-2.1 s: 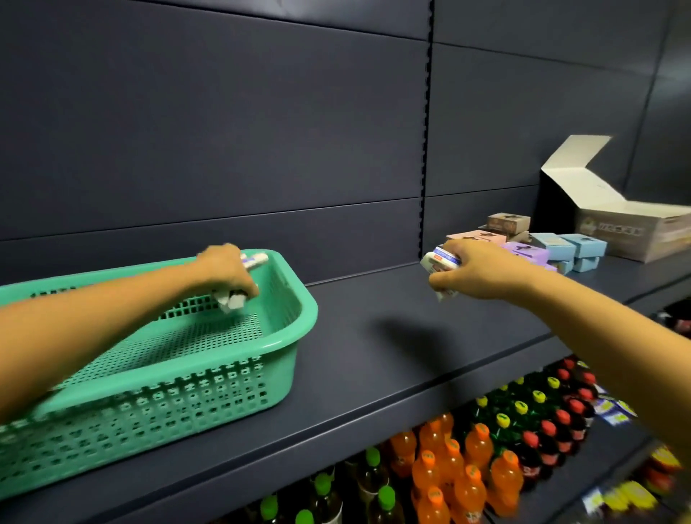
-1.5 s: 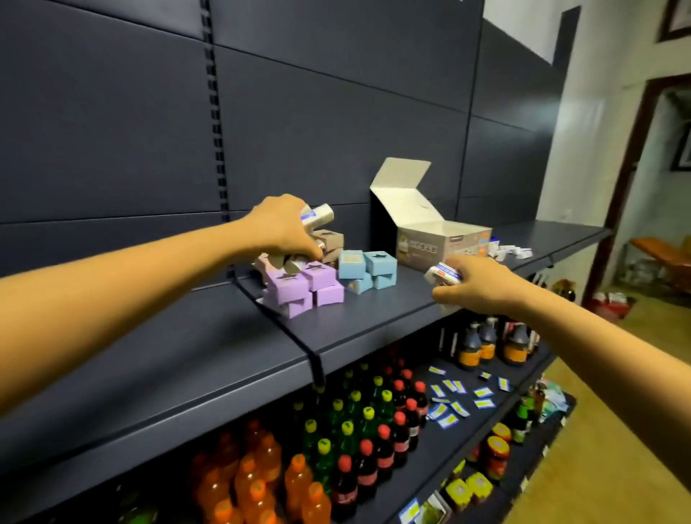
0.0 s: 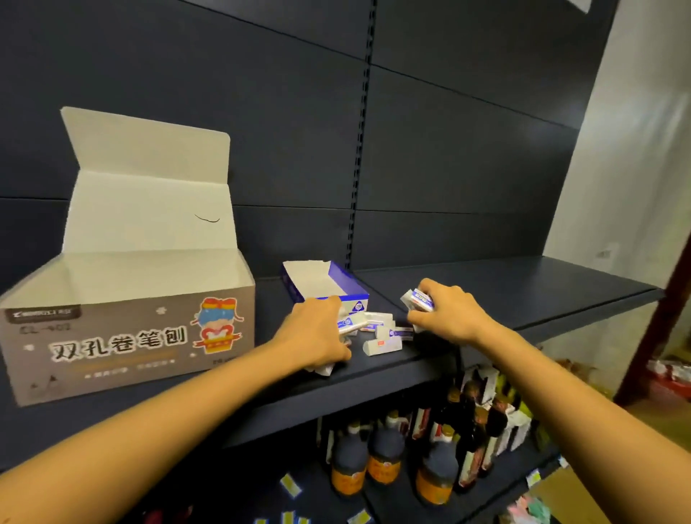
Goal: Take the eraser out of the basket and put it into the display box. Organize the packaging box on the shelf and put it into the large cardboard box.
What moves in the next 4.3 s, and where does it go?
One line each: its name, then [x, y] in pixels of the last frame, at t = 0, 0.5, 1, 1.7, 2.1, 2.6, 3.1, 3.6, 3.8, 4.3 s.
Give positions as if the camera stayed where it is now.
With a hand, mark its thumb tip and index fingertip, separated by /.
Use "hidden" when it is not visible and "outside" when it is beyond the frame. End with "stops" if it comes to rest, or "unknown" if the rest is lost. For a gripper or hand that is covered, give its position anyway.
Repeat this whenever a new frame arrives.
bunch of white erasers: [336, 341] [334, 325] [331, 329] [301, 327] stops
bunch of white erasers: [417, 301] [397, 295] [391, 303] [405, 313] hidden hidden hidden hidden hidden hidden
left hand: [348, 345]/[337, 319] [340, 322]/[329, 298] [367, 331]/[326, 293] [281, 235]/[256, 214] outside outside outside outside outside outside
right hand: [405, 314]/[417, 304] [388, 302]/[387, 286] [364, 299]/[367, 292] [319, 237]/[305, 218] [52, 245]/[34, 223] outside outside outside outside outside

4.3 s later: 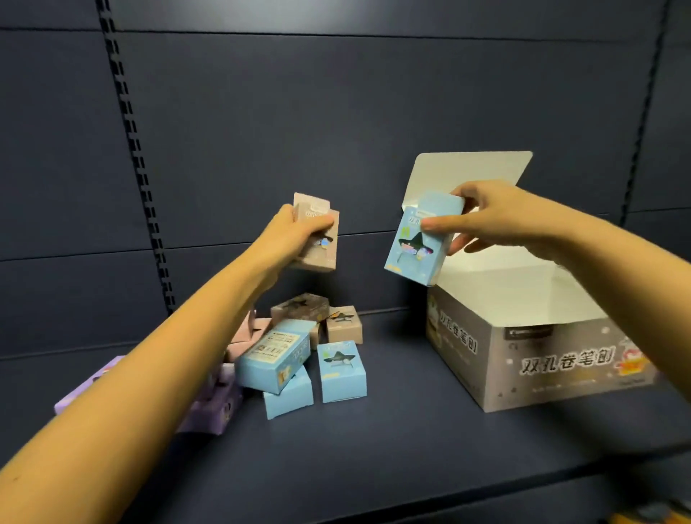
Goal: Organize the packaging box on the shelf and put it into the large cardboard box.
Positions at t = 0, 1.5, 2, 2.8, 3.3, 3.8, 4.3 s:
light blue small box: [421, 243] [488, 302] [486, 305] [492, 303] [488, 296] stops
brown small box: [315, 236] [455, 309] [458, 308] [461, 299] stops
light blue small box: [341, 371] [341, 371] [341, 371] [341, 371] [341, 371] [345, 374] [363, 336]
left hand: [334, 211]/[327, 216] [460, 296]/[443, 271] [458, 291]/[443, 270] [436, 253]/[441, 255] [296, 265]/[295, 270] [306, 305]/[282, 315] [301, 294]/[282, 300]
right hand: [418, 218]/[433, 214] [488, 292]/[483, 269] [489, 298]/[482, 276] [489, 273]/[477, 277] [388, 237]/[380, 242] [313, 359]/[348, 355] [331, 326]/[361, 322]

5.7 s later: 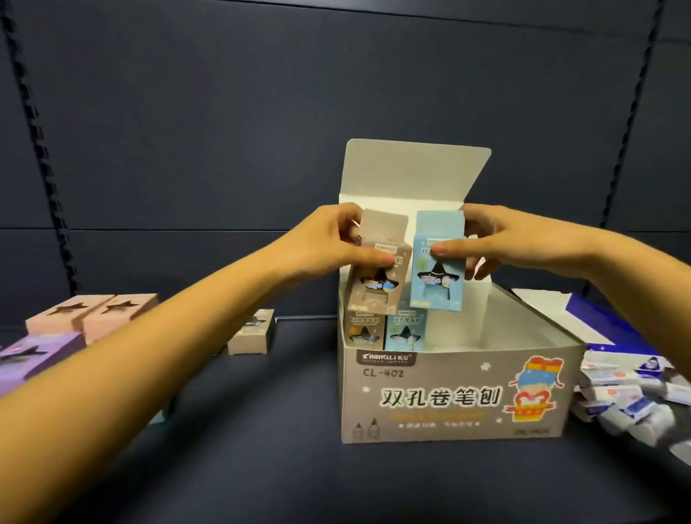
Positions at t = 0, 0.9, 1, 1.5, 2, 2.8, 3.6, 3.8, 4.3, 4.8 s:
light blue small box: [438, 265] [414, 322] stops
brown small box: [379, 268] [369, 323] stops
purple small box: hidden hidden hidden hidden outside outside outside outside [137, 219] [439, 257]
pink small box: [121, 316] [121, 316] [121, 316] [121, 316] [121, 316] [121, 316] [116, 307] [107, 269] [276, 194] [494, 240]
left hand: [392, 257]/[384, 231] [373, 322]/[358, 286] [373, 320]/[356, 283] [374, 313]/[347, 288] [255, 235]/[243, 239] [11, 295]/outside outside outside [165, 204]/[168, 200] [440, 242]/[426, 218]
right hand: [438, 246]/[423, 231] [412, 323]/[417, 293] [412, 326]/[413, 295] [410, 328]/[414, 292] [345, 244]/[348, 236] [101, 297]/[141, 299] [78, 294]/[111, 296] [72, 252]/[104, 260] [229, 169]/[266, 176] [491, 227]/[494, 210]

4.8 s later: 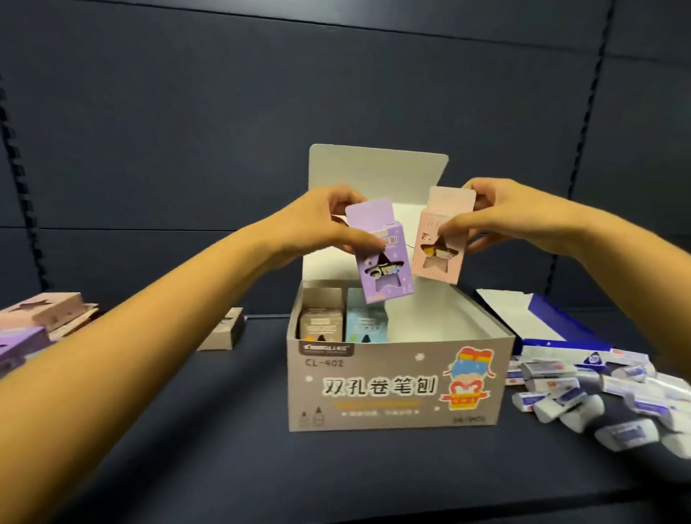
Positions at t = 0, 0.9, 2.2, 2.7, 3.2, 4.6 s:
purple small box: [381, 255] [405, 303] [398, 310] [394, 310] [391, 309] [381, 312]
pink small box: [442, 240] [444, 273] [433, 300] [430, 300] [425, 302] [412, 306]
left hand: [384, 241]/[374, 219] [406, 289]/[399, 259] [401, 295]/[417, 280] [397, 295]/[408, 283] [390, 297]/[400, 286] [379, 298]/[388, 268]
right hand: [436, 228]/[442, 212] [449, 268]/[444, 245] [431, 297]/[417, 264] [429, 298]/[418, 267] [426, 301]/[422, 281] [407, 298]/[403, 270]

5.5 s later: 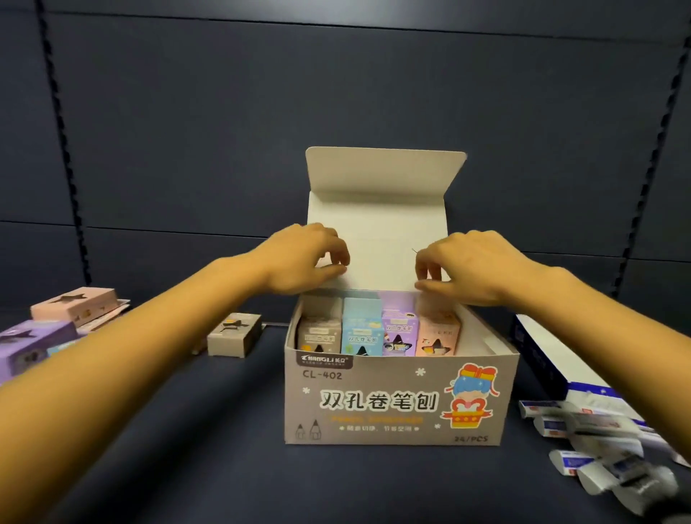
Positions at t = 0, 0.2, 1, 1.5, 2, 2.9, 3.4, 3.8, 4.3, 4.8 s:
pink small box: [73, 306] [71, 307] [61, 310] [34, 274] outside [358, 270] [372, 293] [438, 289] [458, 304] [446, 323]
purple small box: [30, 345] [30, 345] [30, 345] [20, 359] [54, 280] [409, 319] [403, 328] stops
left hand: [350, 260]/[354, 257] [242, 250]/[247, 248] [81, 289]/[45, 302] [48, 276]/[41, 265] [4, 182]/[4, 196] [368, 260]/[354, 231] [377, 284]/[359, 254] [433, 274]/[419, 246] [451, 287]/[437, 267] [447, 313]/[431, 282]
right hand: [404, 274]/[409, 265] [331, 248]/[336, 245] [6, 315]/[68, 326] outside/[48, 323] [1, 252]/[89, 235] [407, 313]/[409, 283] [401, 330]/[398, 300] [461, 268]/[442, 255] [479, 272]/[463, 269] [468, 279]/[455, 278]

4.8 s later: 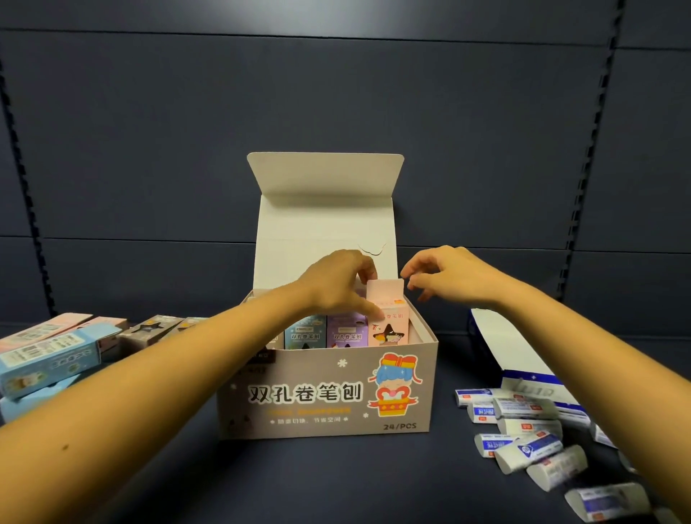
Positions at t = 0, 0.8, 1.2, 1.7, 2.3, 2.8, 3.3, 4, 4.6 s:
light blue small box: [54, 360] [54, 360] [54, 360] [54, 360] [57, 346] [105, 268] [175, 257] [220, 257] [299, 315]
brown small box: [197, 338] [197, 338] [197, 338] [195, 346] [152, 289] [243, 248] [262, 315] [256, 331] [256, 331]
left hand: [388, 308]/[375, 279] [159, 269]/[151, 270] [29, 303]/[27, 304] [18, 307]/[13, 322] [90, 353]/[96, 306] [129, 256]/[154, 241] [188, 224]/[187, 212] [226, 228]/[215, 201] [317, 311]/[308, 283]
right hand: [408, 275]/[398, 274] [238, 260]/[232, 262] [139, 293]/[145, 293] [159, 333]/[184, 337] [110, 257]/[161, 272] [220, 229]/[238, 243] [257, 307]/[271, 283] [266, 307]/[279, 290] [337, 268]/[339, 268]

